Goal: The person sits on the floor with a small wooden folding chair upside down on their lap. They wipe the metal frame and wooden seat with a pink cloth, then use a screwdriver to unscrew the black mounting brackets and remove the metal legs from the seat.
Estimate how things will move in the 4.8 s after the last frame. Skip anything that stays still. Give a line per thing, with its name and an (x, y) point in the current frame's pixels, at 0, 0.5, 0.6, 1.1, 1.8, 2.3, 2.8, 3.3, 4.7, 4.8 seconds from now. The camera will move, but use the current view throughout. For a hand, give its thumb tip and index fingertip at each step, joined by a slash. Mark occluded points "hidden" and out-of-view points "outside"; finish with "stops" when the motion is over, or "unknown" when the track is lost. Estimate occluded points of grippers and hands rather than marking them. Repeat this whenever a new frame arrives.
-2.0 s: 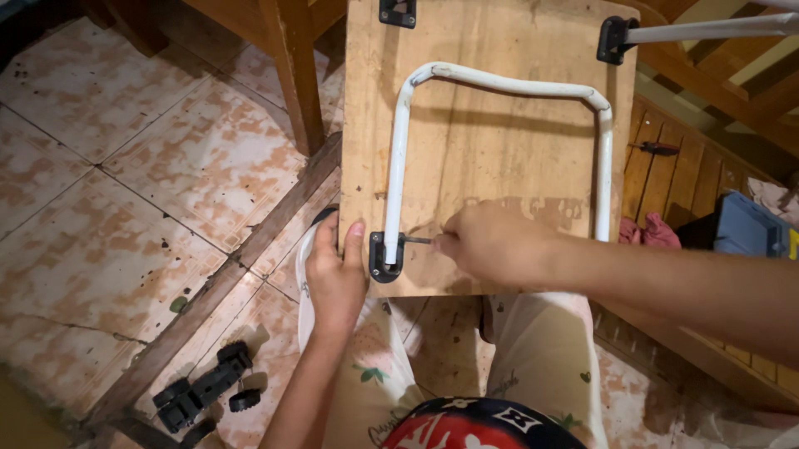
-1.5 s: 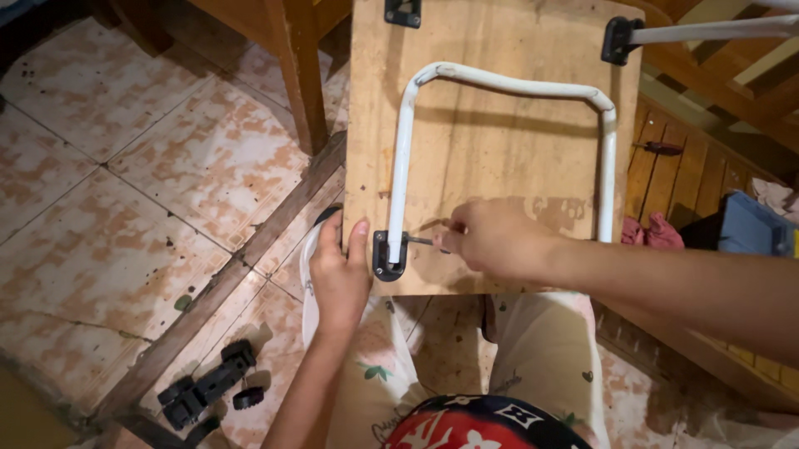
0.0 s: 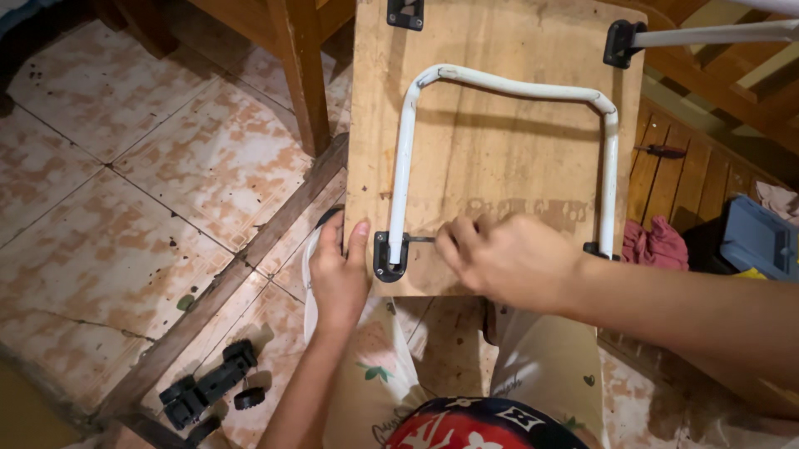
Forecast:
teal-handled screwdriver: (457, 243) (466, 267) (460, 276) (451, 282) (446, 285) (450, 286) (473, 267) (419, 212) (416, 220) (414, 220)
right hand: (482, 255)/(445, 221) (465, 279)/(475, 265) (464, 290)/(475, 275) (486, 301)/(458, 259) (470, 303)/(461, 273) (475, 306)/(455, 269) (473, 279)/(474, 269) (422, 221)/(437, 199) (411, 240)/(424, 228) (423, 231)/(416, 205)

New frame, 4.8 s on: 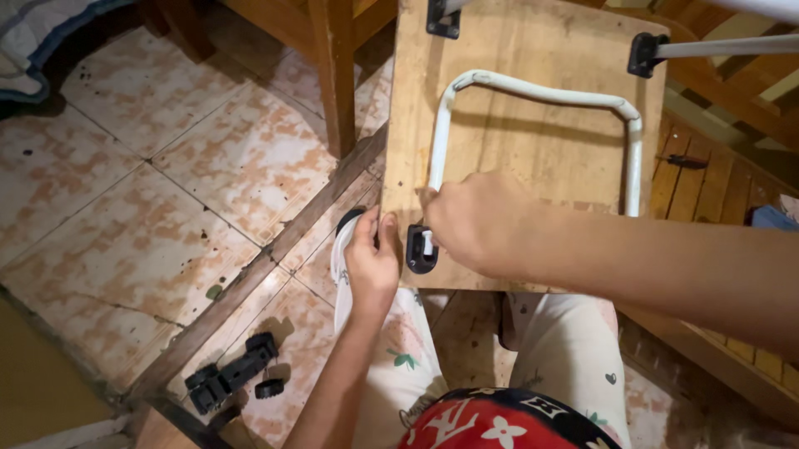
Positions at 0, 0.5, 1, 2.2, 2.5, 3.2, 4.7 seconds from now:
small wooden folding chair with white metal legs: (524, 130) (524, 133) (532, 129) (547, 132) (546, 132) (544, 132) (551, 131)
teal-handled screwdriver: (444, 215) (452, 217) (485, 217) (391, 228) (394, 229) hidden hidden
left hand: (389, 215)/(380, 206) (390, 217)/(380, 207) (391, 224)/(378, 206) (397, 242)/(392, 233) (401, 242)/(387, 239) (398, 245)/(392, 242) (397, 255)/(389, 258)
right hand: (453, 225)/(446, 201) (434, 228)/(456, 215) (473, 237)/(464, 234) (454, 261)/(453, 225) (451, 260)/(452, 224) (450, 264)/(448, 226) (457, 264)/(450, 226)

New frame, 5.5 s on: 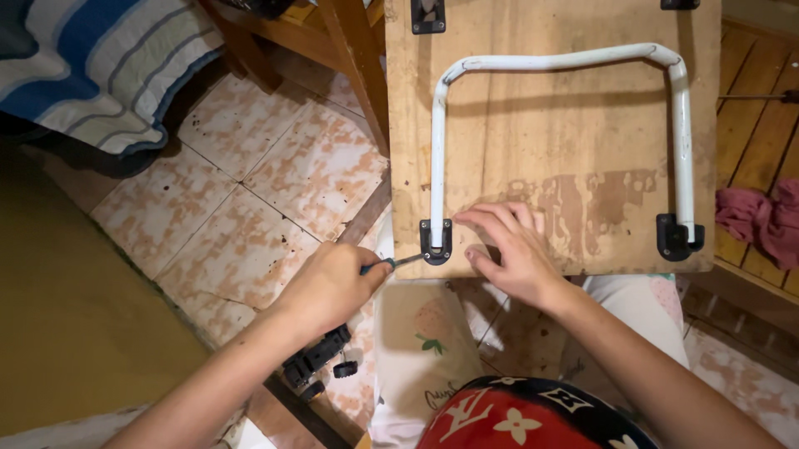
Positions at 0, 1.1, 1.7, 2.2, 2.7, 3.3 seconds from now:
small wooden folding chair with white metal legs: (553, 107) (552, 106) (549, 116) (549, 109) (538, 121) (531, 144)
teal-handled screwdriver: (378, 266) hidden hidden (391, 163) (444, 191) (353, 153)
left hand: (386, 268)/(374, 274) (408, 288)/(399, 293) (405, 291)/(401, 299) (413, 166)/(397, 164) (448, 203)/(441, 188) (369, 153)/(365, 147)
right hand: (472, 256)/(460, 218) (470, 256)/(459, 218) (468, 261)/(456, 224) (477, 246)/(470, 212) outside (670, 201)/(732, 167)

